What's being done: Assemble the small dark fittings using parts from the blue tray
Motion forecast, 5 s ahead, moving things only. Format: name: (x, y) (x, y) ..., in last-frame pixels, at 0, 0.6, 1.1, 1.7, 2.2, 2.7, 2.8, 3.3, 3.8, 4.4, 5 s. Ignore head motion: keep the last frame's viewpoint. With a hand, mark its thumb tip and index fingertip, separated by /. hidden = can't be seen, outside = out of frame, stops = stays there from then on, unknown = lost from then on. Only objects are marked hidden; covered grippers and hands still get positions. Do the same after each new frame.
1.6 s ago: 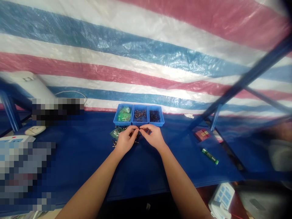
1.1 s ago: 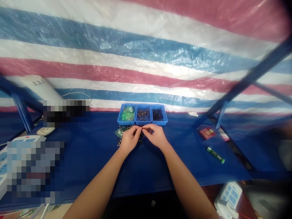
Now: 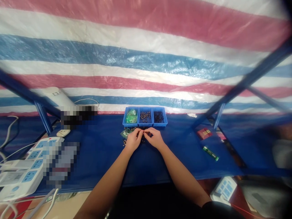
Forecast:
small dark fitting: (143, 131) (146, 129) (144, 130) (145, 130) (145, 130) (147, 129) (149, 129) (155, 124) hidden hidden hidden
right hand: (146, 133)/(143, 132) (147, 131)/(146, 128) (146, 131)/(146, 131) (147, 131)/(146, 131) (148, 131)/(147, 129) (149, 130)/(149, 129) (151, 129)/(151, 128) (159, 124)/(159, 122) (151, 133)/(148, 130) stops

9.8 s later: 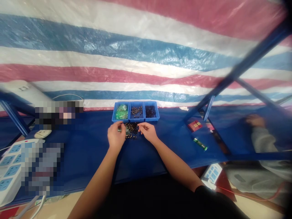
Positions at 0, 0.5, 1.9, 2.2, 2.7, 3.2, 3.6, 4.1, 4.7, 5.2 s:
small green plastic bag: (120, 129) (118, 128) (136, 125) stops
left hand: (121, 126)/(121, 123) (117, 130)/(115, 129) (134, 127)/(132, 124) (132, 127)/(131, 125) (132, 129)/(132, 128) (133, 128)/(128, 123) (132, 129)/(130, 125) (132, 129)/(129, 124) (132, 129)/(130, 127) (132, 132)/(133, 126)

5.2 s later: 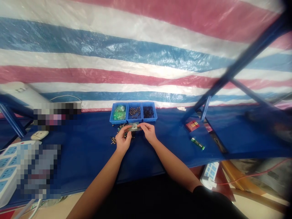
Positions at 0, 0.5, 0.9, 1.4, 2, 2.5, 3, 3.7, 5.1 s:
small green plastic bag: (134, 127) (110, 108) (120, 111) (119, 113) stops
small dark fitting: hidden hidden hidden (132, 133) (134, 128) (134, 129) stops
left hand: (130, 132)/(130, 127) (109, 116)/(106, 110) (122, 116)/(123, 111) (129, 131)/(130, 129) (133, 132)/(134, 127) (132, 132)/(133, 130) (132, 131)/(133, 129) (132, 131)/(133, 129) (131, 131)/(133, 132)
right hand: (141, 125)/(137, 126) (137, 127)/(134, 129) (135, 130)/(133, 131) (134, 135)/(131, 134) (136, 130)/(135, 128) (136, 129)/(136, 129) (135, 131)/(133, 127) stops

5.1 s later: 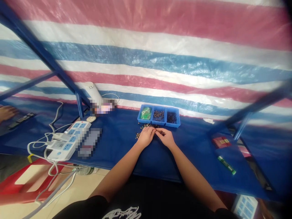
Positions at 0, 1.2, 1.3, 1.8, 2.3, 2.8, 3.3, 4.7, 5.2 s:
right hand: (157, 132)/(156, 129) (157, 132)/(156, 129) (157, 132)/(155, 129) (157, 132)/(156, 129) (157, 131)/(156, 129) (157, 132)/(156, 129) (157, 132)/(156, 130) (154, 140)/(155, 138) (155, 136)/(155, 138)

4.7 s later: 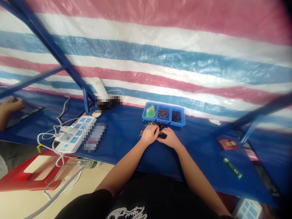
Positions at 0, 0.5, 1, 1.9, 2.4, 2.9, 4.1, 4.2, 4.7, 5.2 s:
small dark fitting: (159, 133) (159, 132) (162, 130) (161, 128) stops
right hand: (158, 139)/(159, 136) (159, 135)/(160, 137) (164, 129)/(163, 128) (163, 129)/(162, 128) (163, 130)/(161, 129) (163, 130)/(162, 128) (164, 129)/(163, 126) stops

